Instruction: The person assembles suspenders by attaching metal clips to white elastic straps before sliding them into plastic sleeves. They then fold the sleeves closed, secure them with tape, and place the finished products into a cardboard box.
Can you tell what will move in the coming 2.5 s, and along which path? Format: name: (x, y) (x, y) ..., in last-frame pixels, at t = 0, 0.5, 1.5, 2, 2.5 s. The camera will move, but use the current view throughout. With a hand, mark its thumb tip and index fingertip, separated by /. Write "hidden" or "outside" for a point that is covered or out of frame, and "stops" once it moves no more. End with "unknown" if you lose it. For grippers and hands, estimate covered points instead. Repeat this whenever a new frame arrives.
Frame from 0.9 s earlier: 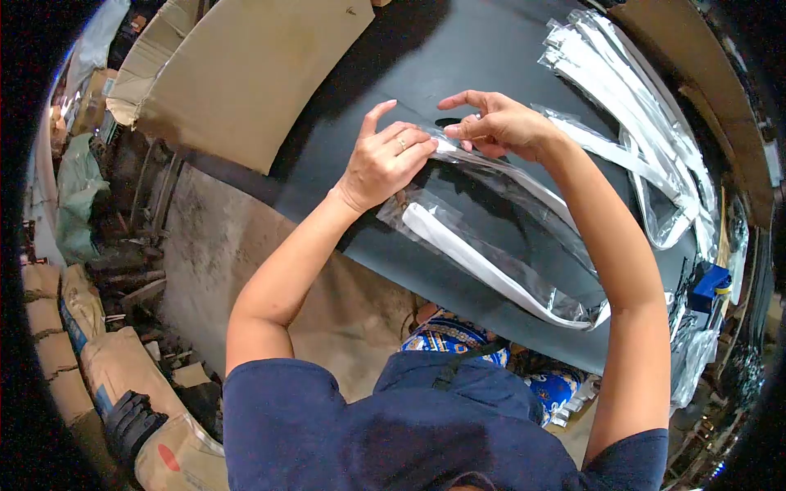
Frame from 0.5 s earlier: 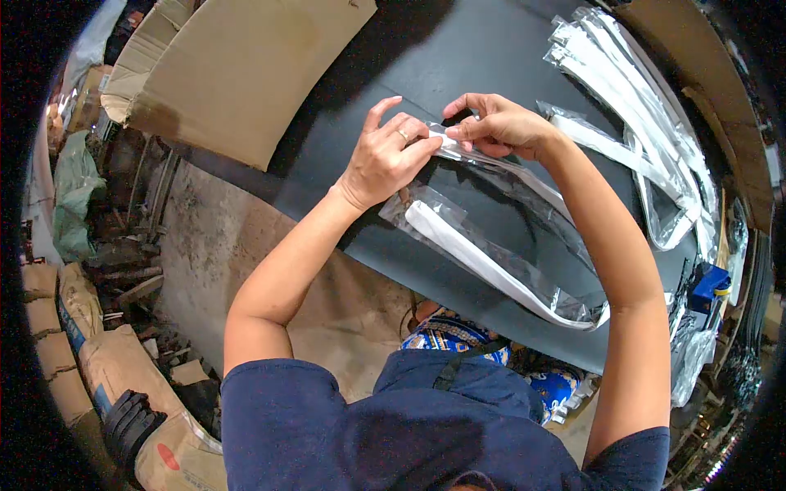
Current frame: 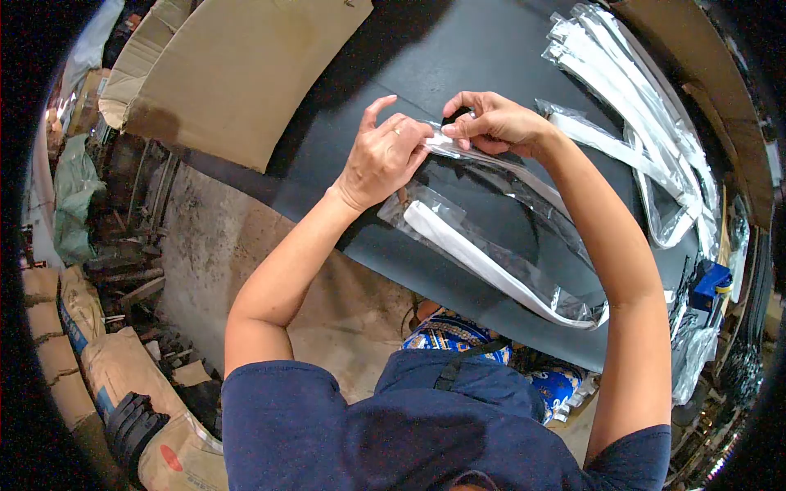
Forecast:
white strap in clear plastic sleeve: (528, 183) (529, 183) (535, 188) (550, 200) (564, 205)
right hand: (446, 129)/(446, 118) (443, 139)/(446, 125) (456, 149)/(489, 145) (475, 172)/(458, 120) (470, 162)/(454, 116)

